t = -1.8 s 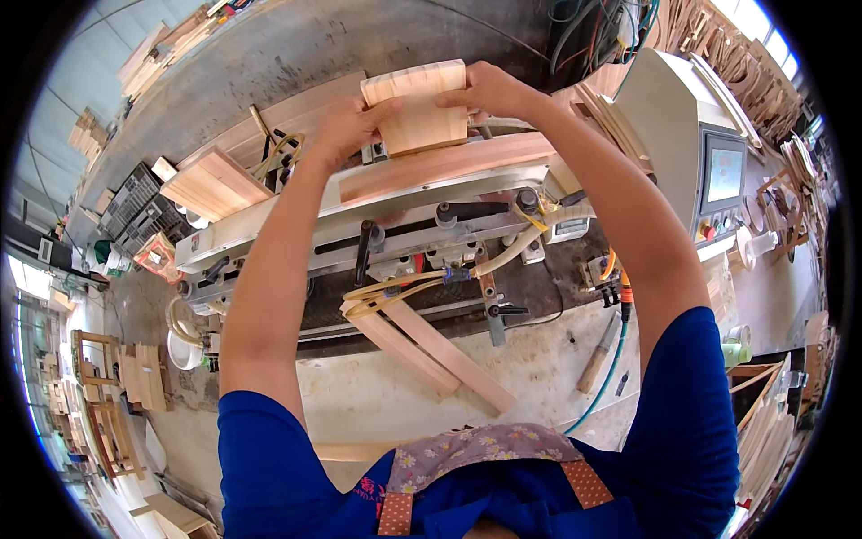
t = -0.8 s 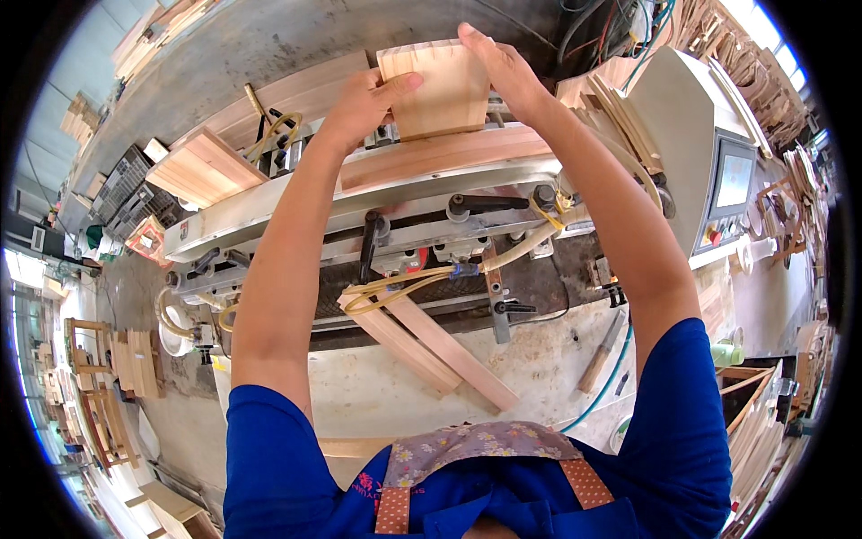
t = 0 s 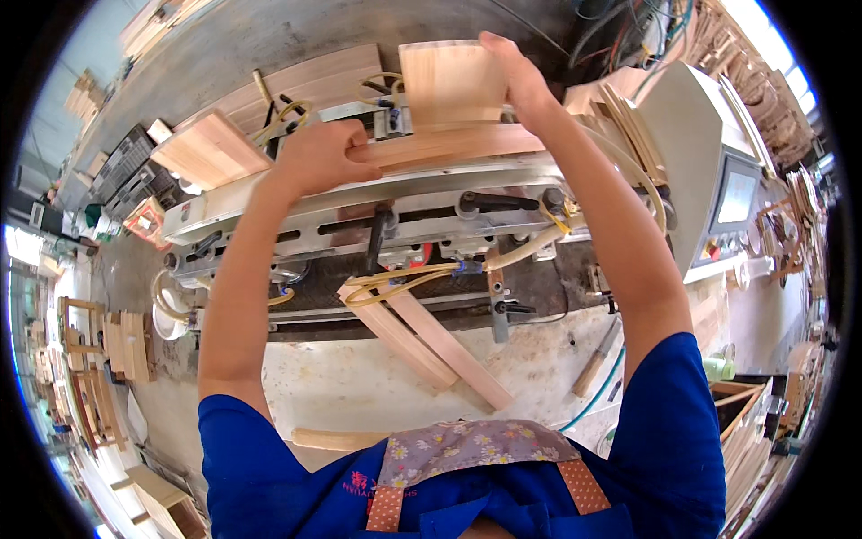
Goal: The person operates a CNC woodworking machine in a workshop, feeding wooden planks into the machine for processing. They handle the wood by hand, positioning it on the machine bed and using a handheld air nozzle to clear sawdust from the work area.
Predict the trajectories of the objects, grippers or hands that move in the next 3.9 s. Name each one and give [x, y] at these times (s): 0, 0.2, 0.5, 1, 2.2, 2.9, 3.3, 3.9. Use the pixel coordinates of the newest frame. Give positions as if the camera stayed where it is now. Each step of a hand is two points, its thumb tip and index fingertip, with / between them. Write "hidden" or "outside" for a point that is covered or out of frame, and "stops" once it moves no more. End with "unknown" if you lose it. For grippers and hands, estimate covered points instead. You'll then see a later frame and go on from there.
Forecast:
wide pale wooden panel: [454, 84] [465, 78] [453, 82] [472, 78] [465, 83] [440, 81] [433, 82] [441, 80]
reddish wooden strip: [447, 144] [382, 138] [281, 72] [310, 57] [399, 77] [370, 70] [364, 71] [380, 90]
left hand: [374, 179]/[357, 154] [302, 157]/[303, 137] [177, 43]/[177, 30] outside [428, 109]/[425, 101] [406, 108]/[402, 98] [398, 107]/[390, 88] [371, 53]/[353, 23]
right hand: [489, 36]/[480, 51] [493, 32]/[474, 53] [483, 31]/[466, 52] [509, 32]/[489, 42] [501, 36]/[481, 50] [692, 237]/[682, 229] [626, 308]/[613, 310] [608, 342]/[601, 327]

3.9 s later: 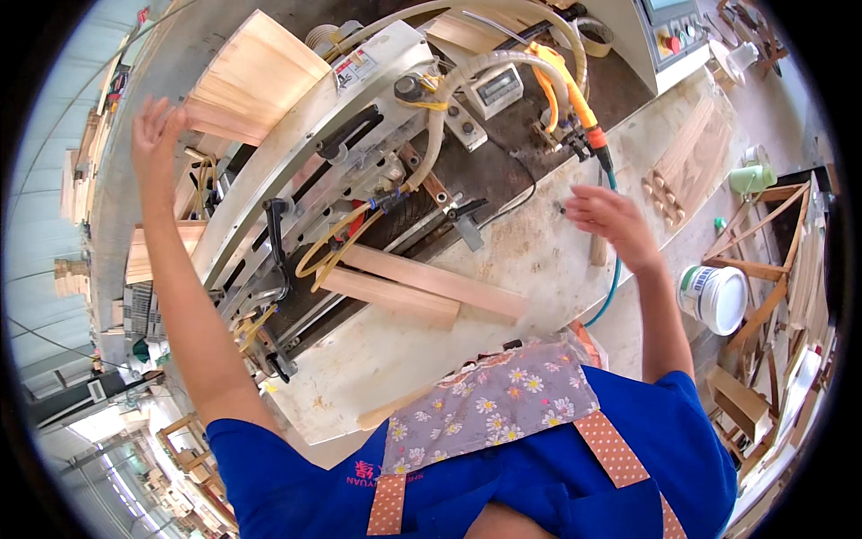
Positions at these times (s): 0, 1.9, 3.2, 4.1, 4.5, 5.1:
wide pale wooden panel: [263, 73] [178, 53] [178, 35] [223, 90] [249, 78] [243, 88]
reddish wooden strip: [224, 123] hidden hidden hidden [206, 129] [224, 108]
left hand: [187, 112]/[170, 99] [138, 62]/[140, 61] [143, 55]/[141, 54] [186, 102]/[166, 76] [257, 150]/[195, 124] [399, 382]/[370, 374]
right hand: [598, 194]/[584, 181] [575, 128]/[564, 120] unknown

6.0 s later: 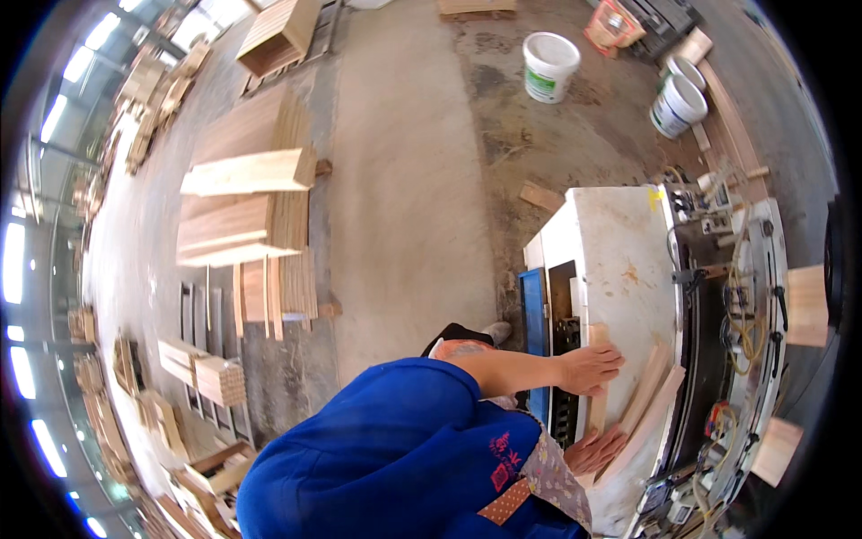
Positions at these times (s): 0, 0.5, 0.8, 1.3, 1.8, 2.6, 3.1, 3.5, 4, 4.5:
long wooden plank: [226, 222] [226, 222] [226, 222] [223, 228] [231, 234] [220, 244] [271, 102] [378, 85] [498, 304] [553, 329]
left hand: [598, 390]/[617, 369] [404, 329]/[389, 321] [317, 258]/[299, 268] [284, 221]/[254, 221] [263, 241]/[263, 251] [232, 264]/[247, 263] [255, 196]/[268, 200] [325, 143]/[349, 147] [218, 176]/[216, 142] [438, 300]/[418, 305]
right hand: [598, 429]/[620, 426] [611, 420]/[629, 416] [612, 430]/[620, 425] [493, 381]/[506, 370] [483, 349]/[494, 338] [474, 334]/[486, 324] [266, 166]/[298, 134] [348, 173]/[378, 173] [496, 324]/[495, 309] [577, 365]/[577, 344]

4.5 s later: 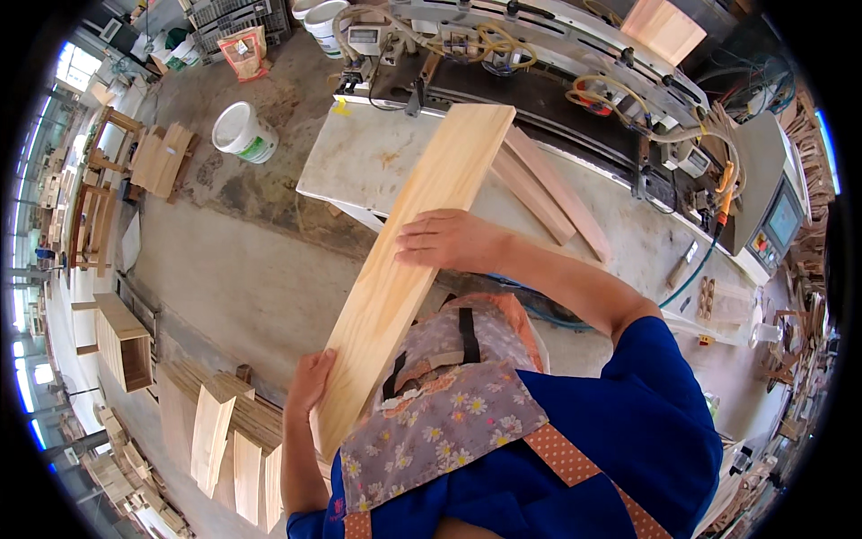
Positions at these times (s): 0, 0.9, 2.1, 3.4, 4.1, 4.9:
shorter pinkish wooden strip: [533, 198] [523, 190] [546, 188] [546, 188] [535, 187] [492, 109]
long wooden plank: [408, 256] [424, 185] [435, 176] [429, 177] [434, 175] [437, 176]
left hand: [331, 349]/[336, 365] [380, 226]/[373, 244] [400, 193]/[394, 217] [468, 134]/[452, 108] [472, 136]/[453, 101] [468, 129]/[451, 104]
right hand: [428, 253]/[401, 248] [507, 191]/[516, 166] [460, 137]/[458, 152] [451, 141]/[452, 152] [554, 226]/[566, 206] [476, 137]/[497, 112]

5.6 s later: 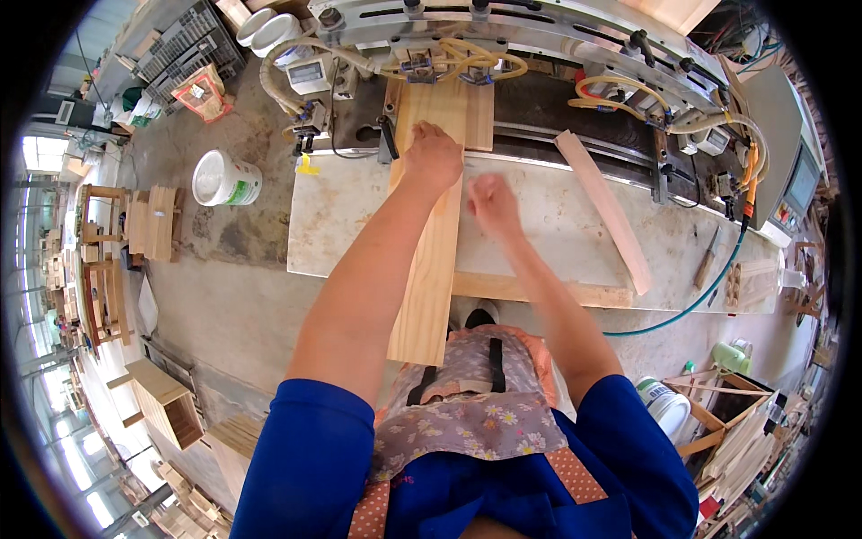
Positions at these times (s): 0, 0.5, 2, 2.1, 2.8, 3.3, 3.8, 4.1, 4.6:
long wooden plank: [434, 222] [426, 212] [420, 251] [415, 253] [424, 246] stops
long plank with dark face: [269, 494] [269, 494] [269, 494] [269, 494] [264, 495] [276, 496] [284, 516] [264, 530] [187, 482]
left hand: [455, 150]/[431, 129] [398, 166]/[413, 165] outside outside [283, 442]/[283, 464] [286, 462]/[292, 460] [304, 498]/[301, 492] [288, 508]/[295, 508] [260, 469]/[281, 476]
right hand: [466, 181]/[477, 176] [448, 189]/[443, 193] [453, 155]/[451, 164] [455, 151]/[454, 160] [587, 210]/[579, 210] [582, 236]/[575, 235] [568, 226]/[561, 226] [574, 206]/[567, 207] [499, 268]/[494, 257]

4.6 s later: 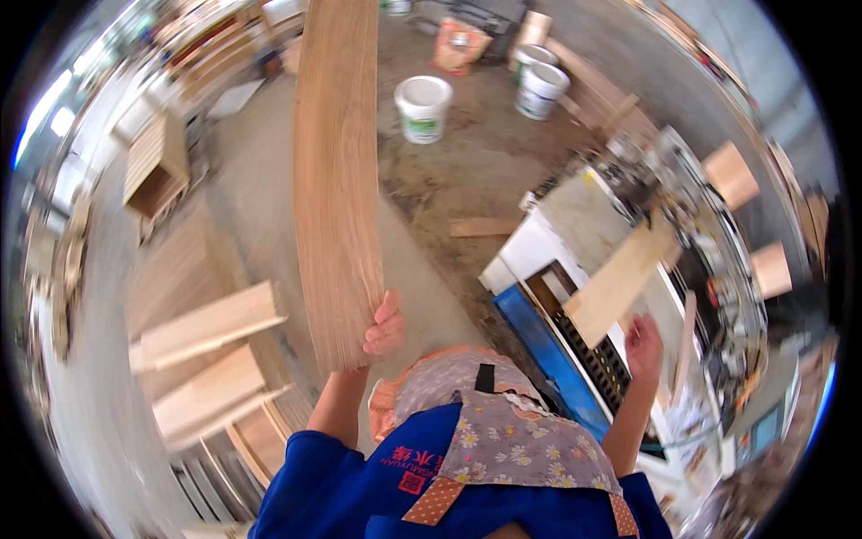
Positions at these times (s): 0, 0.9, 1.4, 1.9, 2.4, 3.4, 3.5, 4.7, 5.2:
longer pinkish wooden strip: [686, 344] [686, 344] [678, 344] [664, 315] [659, 308] stops
long plank with dark face: [337, 175] [699, 276] [713, 299] [712, 294] [727, 333] [677, 408] [676, 407] [664, 373] [680, 371]
left hand: [357, 289]/[373, 319] [592, 322]/[565, 366] [624, 341]/[603, 370] [629, 348]/[608, 372] [638, 348]/[617, 369] [666, 375]/[668, 359] [666, 372]/[668, 358] unknown
right hand: [648, 319]/[643, 314] [672, 379]/[663, 367] [659, 386]/[675, 387] [656, 350]/[659, 351] [697, 355]/[694, 334] [648, 435]/[639, 426] [648, 432]/[638, 424] [642, 417]/[629, 424] [643, 418]/[631, 423]

